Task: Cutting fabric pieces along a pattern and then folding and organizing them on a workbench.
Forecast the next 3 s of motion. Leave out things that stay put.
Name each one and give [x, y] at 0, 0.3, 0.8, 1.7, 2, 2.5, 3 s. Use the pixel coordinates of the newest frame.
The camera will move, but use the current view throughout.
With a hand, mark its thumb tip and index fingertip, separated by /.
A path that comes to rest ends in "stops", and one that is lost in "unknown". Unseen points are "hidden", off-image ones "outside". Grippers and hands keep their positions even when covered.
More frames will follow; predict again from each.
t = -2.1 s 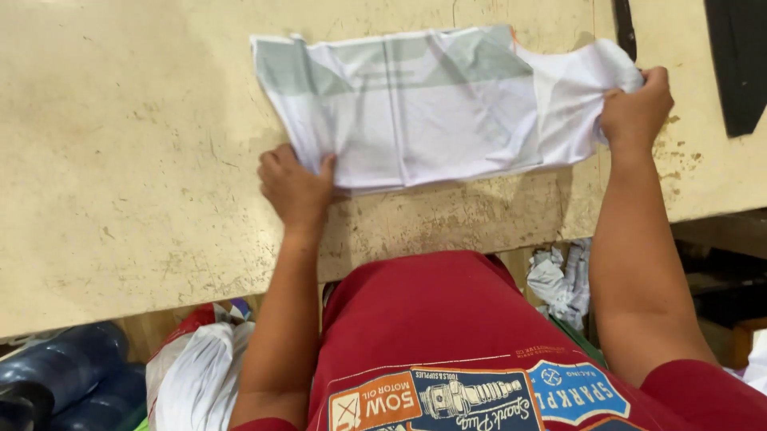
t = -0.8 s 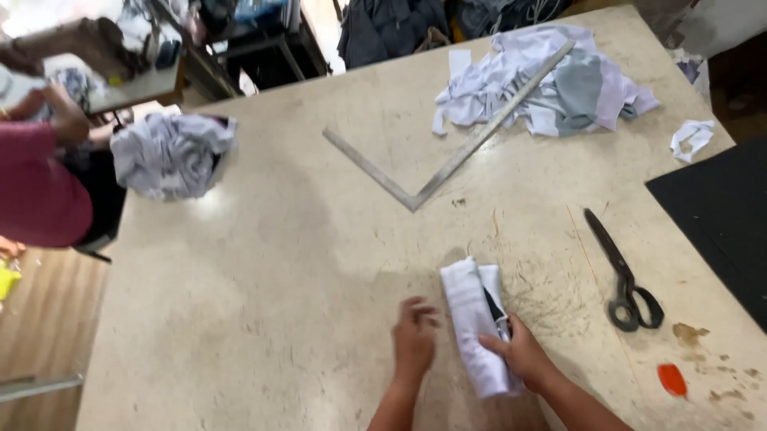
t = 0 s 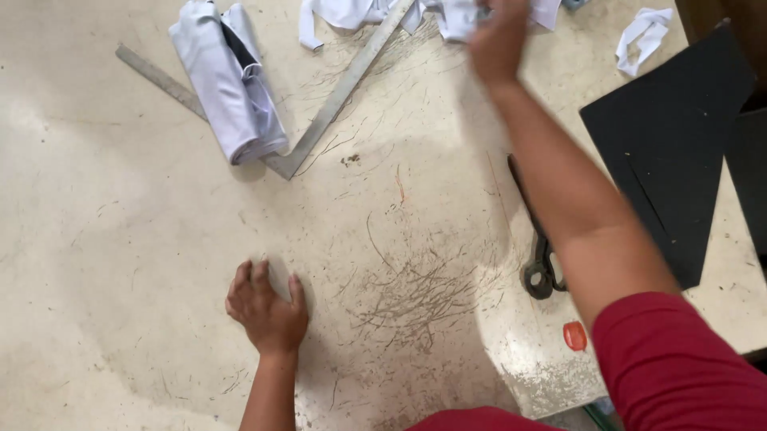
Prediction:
grey, white and lilac sleeve piece: hidden hidden [404, 267] [415, 296] stops
grey, white and lilac sleeve piece: hidden hidden hidden hidden [361, 342] outside [198, 316]
left hand: [295, 276]/[267, 261] [298, 273]/[269, 257] [296, 274]/[269, 259] [298, 280]/[268, 264] [367, 397]/[299, 334] outside [155, 395]/[148, 400]
right hand: [487, 25]/outside outside [371, 293]/[383, 278] unknown

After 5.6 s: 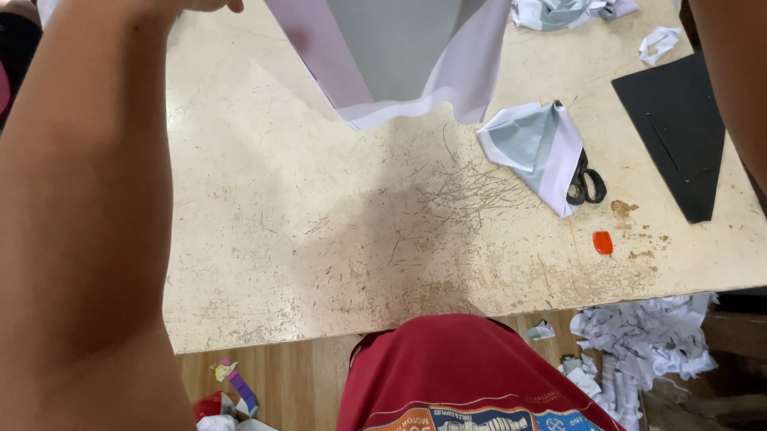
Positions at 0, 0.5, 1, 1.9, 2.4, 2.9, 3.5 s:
grey, white and lilac sleeve piece: [536, 153] [536, 153] [536, 153] [540, 146] [501, 209] [522, 202] [517, 283]
grey, white and lilac sleeve piece: hidden hidden [402, 49] [401, 193] stops

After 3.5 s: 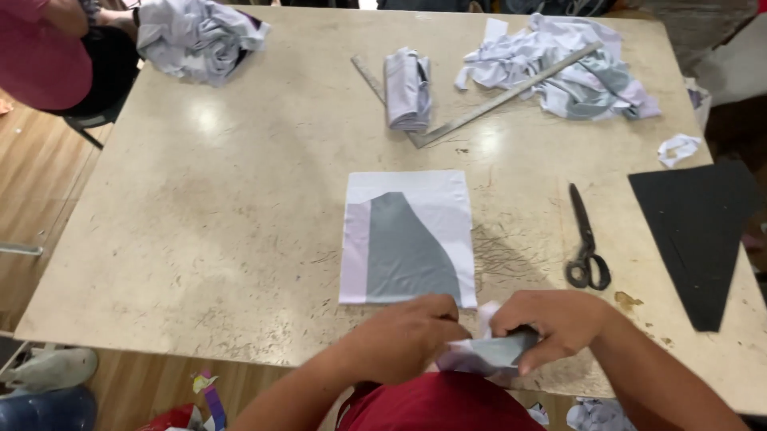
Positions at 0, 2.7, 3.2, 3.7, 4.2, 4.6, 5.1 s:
grey, white and lilac sleeve piece: [489, 347] hidden hidden [392, 165] [406, 235] [404, 229] [405, 239]

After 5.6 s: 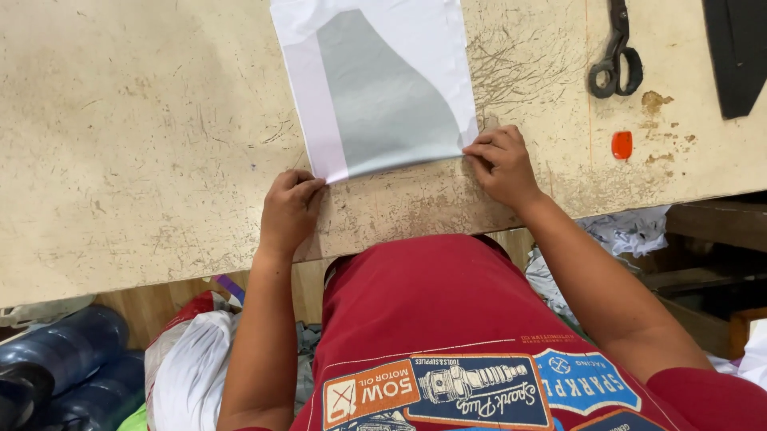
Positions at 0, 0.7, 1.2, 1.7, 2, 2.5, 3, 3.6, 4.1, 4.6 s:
grey, white and lilac sleeve piece: [378, 86] [379, 73] [410, 139] outside outside [403, 87] stops
grey, white and lilac sleeve piece: hidden [365, 78] [380, 164] outside outside [400, 82] stops
left hand: [324, 186]/[323, 182] [316, 175]/[316, 174] [233, 88]/[235, 93] outside [292, 76]/[288, 80] [354, 195]/[341, 172] [347, 78]/[319, 36] [340, 77]/[314, 25] stops
right hand: [466, 152]/[466, 151] [474, 138]/[475, 141] [583, 15]/[587, 19] outside [500, 50]/[505, 56] [482, 157]/[491, 141] [463, 40]/[470, 14] outside outside outside

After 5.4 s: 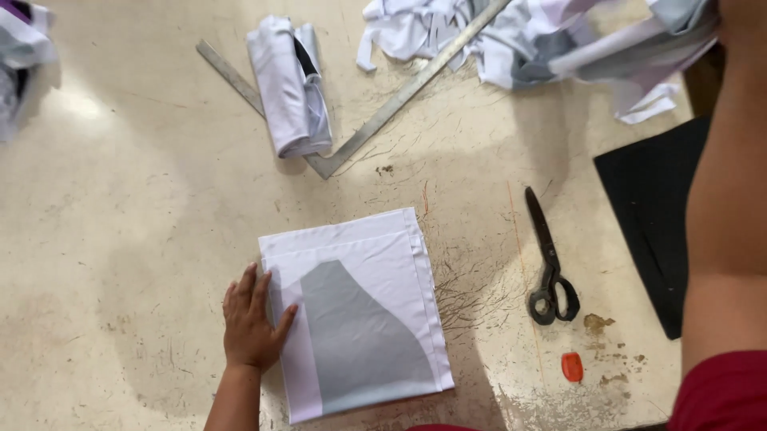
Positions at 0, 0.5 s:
left hand: [293, 307]/[268, 272] [324, 376]/[310, 363]

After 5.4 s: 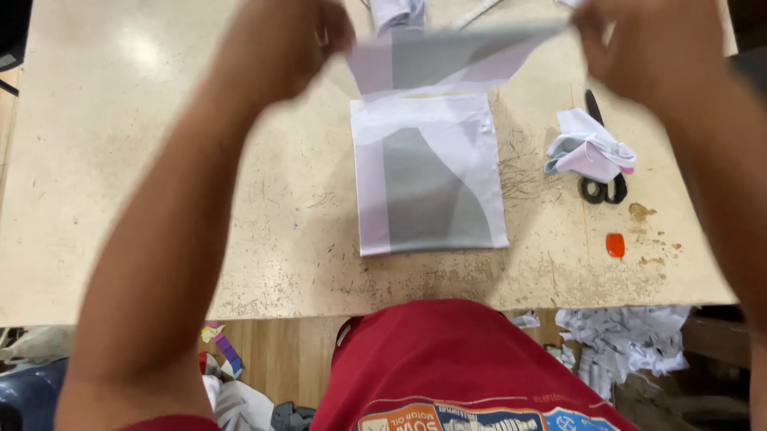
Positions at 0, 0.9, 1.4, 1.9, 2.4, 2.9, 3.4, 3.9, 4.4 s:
grey, white and lilac sleeve piece: [443, 62] [420, 159] [426, 160] [428, 163] [427, 159] [416, 162] stops
crumpled grey, white and pink fabric piece: [590, 150] [590, 150] [590, 150] [590, 150] [590, 150] [590, 150] [597, 145] [446, 251] [410, 227]
left hand: [327, 41]/[346, 51] [363, 252]/[368, 250] [368, 255]/[370, 254] [367, 262]/[366, 261] [375, 228]/[366, 209] [424, 171]/[389, 140] [416, 170]/[379, 127] [413, 249]/[416, 245] [307, 254]/[330, 257]
right hand: [589, 22]/[584, 20] [501, 237]/[487, 239] [504, 237]/[498, 239] [503, 246]/[495, 247] [493, 198]/[489, 193] [451, 159]/[453, 144] [616, 160]/[615, 149] [481, 241]/[458, 223] [486, 181]/[459, 171]

